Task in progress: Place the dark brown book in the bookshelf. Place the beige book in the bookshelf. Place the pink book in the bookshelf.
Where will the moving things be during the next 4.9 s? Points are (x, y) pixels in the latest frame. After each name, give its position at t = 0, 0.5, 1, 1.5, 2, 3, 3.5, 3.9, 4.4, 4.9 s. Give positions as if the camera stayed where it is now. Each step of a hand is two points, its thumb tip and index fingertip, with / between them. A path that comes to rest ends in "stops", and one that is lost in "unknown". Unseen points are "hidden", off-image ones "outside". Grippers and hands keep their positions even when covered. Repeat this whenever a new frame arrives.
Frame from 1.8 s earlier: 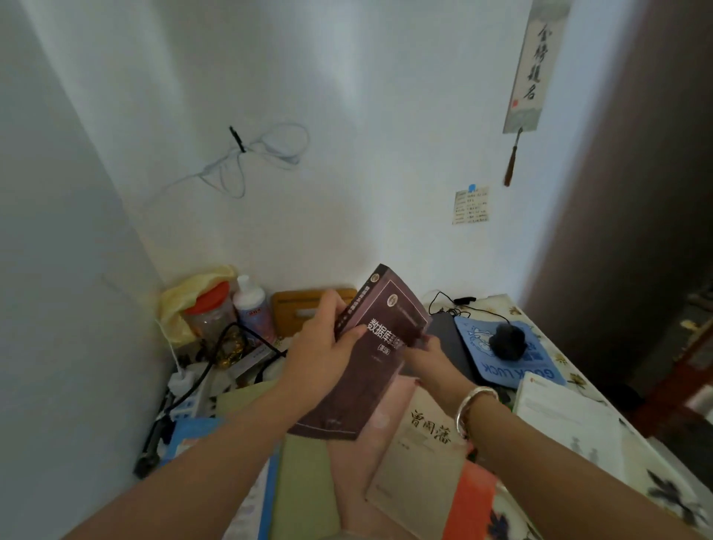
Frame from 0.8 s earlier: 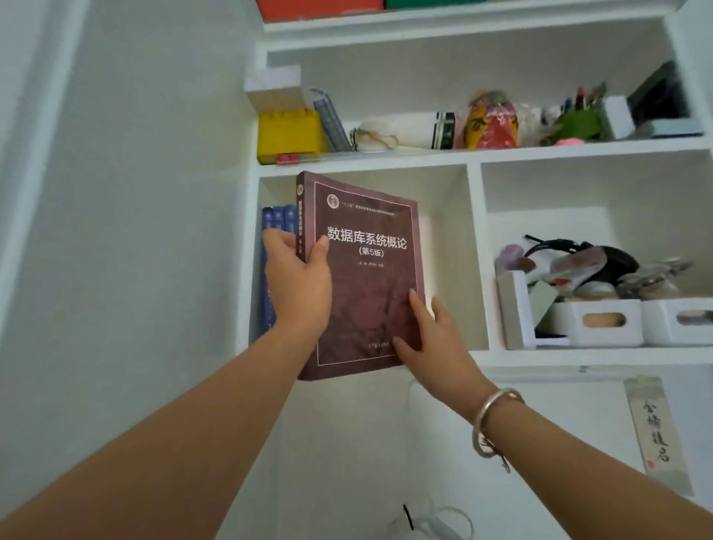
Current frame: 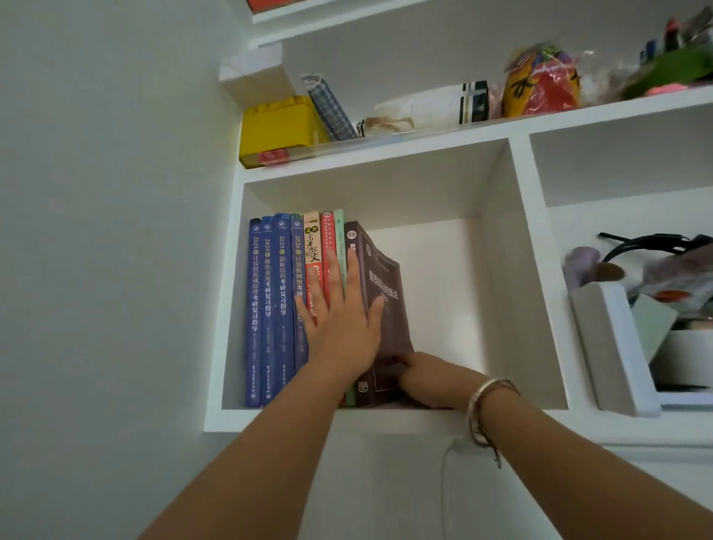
beige book with orange stripe: hidden hidden hidden hidden hidden outside (384, 283) (389, 311) (394, 318) hidden
left hand: (379, 293)/(347, 247) (403, 388)/(391, 347) outside unknown
right hand: (397, 375)/(386, 373) (445, 399)/(420, 354) outside unknown

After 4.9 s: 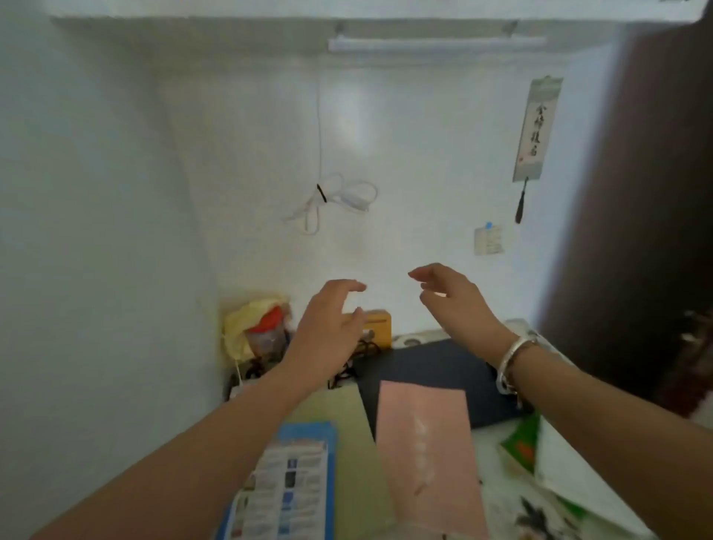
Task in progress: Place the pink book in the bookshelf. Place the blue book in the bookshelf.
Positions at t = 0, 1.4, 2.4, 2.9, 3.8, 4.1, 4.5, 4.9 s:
thin pink book: (429, 459) (429, 371) outside outside outside outside stops
blue book with yellow spine: (284, 490) (284, 490) (284, 490) (284, 490) (284, 490) (284, 490) (284, 490) (273, 527)
left hand: (361, 305)/(368, 283) (396, 346)/(380, 341) outside outside outside (213, 37)/outside (240, 307)/(215, 268) (275, 452)/(267, 434)
right hand: (426, 291)/(409, 272) (463, 340)/(461, 332) outside outside outside outside (335, 273)/(325, 254) (364, 419)/(374, 423)

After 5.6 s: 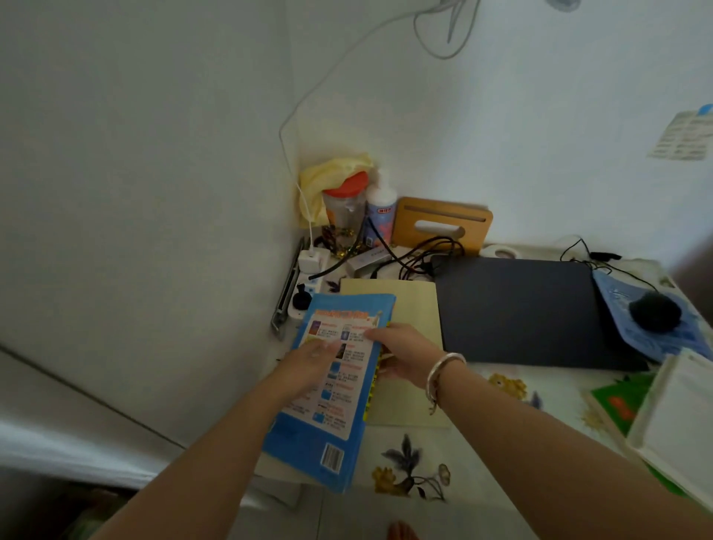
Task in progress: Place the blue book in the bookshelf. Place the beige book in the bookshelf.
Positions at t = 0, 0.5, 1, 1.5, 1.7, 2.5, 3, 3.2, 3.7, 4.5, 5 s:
blue book with yellow spine: (332, 384) (348, 259) hidden hidden hidden hidden hidden hidden hidden hidden hidden
pale yellowish beige notebook: (403, 340) (403, 340) (403, 340) (403, 340) (403, 340) (403, 340) (403, 340) (403, 340) (403, 340) (389, 343) (394, 244)
left hand: (345, 337)/(340, 347) (349, 241)/(372, 195) unknown
right hand: (364, 336)/(361, 339) (376, 179)/(370, 196) unknown

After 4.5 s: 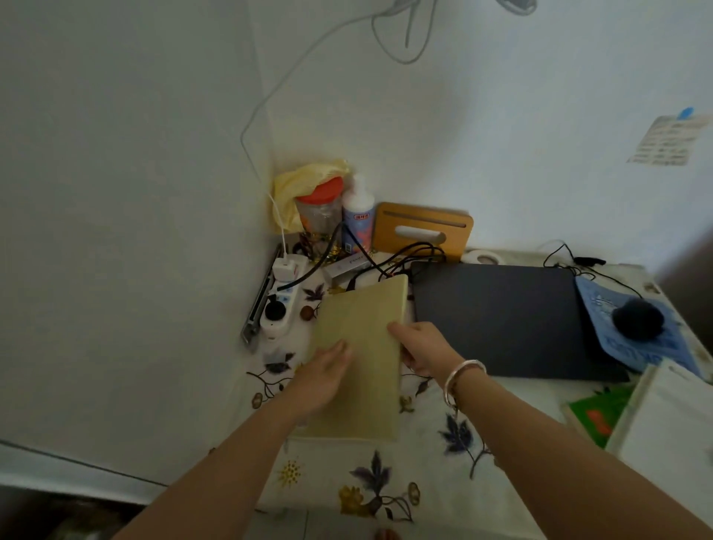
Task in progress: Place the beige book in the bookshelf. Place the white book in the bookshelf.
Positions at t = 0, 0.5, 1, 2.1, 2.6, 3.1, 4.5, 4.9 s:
pale yellowish beige notebook: (356, 359) (325, 271) hidden hidden hidden hidden hidden hidden
thick white book: (671, 434) (671, 434) (671, 434) (671, 434) (671, 434) (671, 434) (671, 434) outside
left hand: (356, 343)/(347, 334) (329, 292)/(352, 266) unknown
right hand: (389, 325)/(399, 345) (340, 215)/(334, 267) unknown

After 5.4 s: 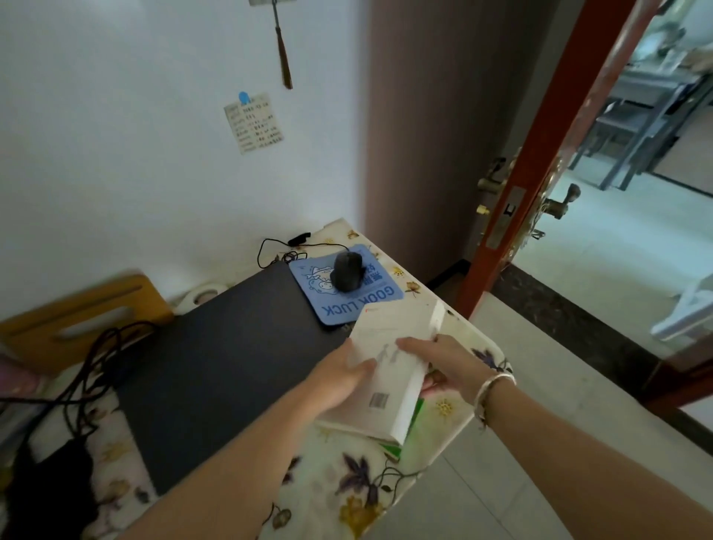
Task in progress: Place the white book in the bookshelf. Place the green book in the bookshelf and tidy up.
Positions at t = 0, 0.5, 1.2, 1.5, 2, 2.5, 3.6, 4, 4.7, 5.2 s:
thick white book: (384, 370) (264, 323) hidden hidden hidden hidden hidden hidden hidden hidden
bright green book: (405, 429) (405, 429) (405, 429) (405, 429) (405, 429) (405, 429) (405, 429) (389, 379) (343, 348) hidden
left hand: (382, 354)/(371, 337) (282, 391)/(266, 298) unknown
right hand: (395, 344)/(407, 354) (281, 308)/(295, 308) unknown

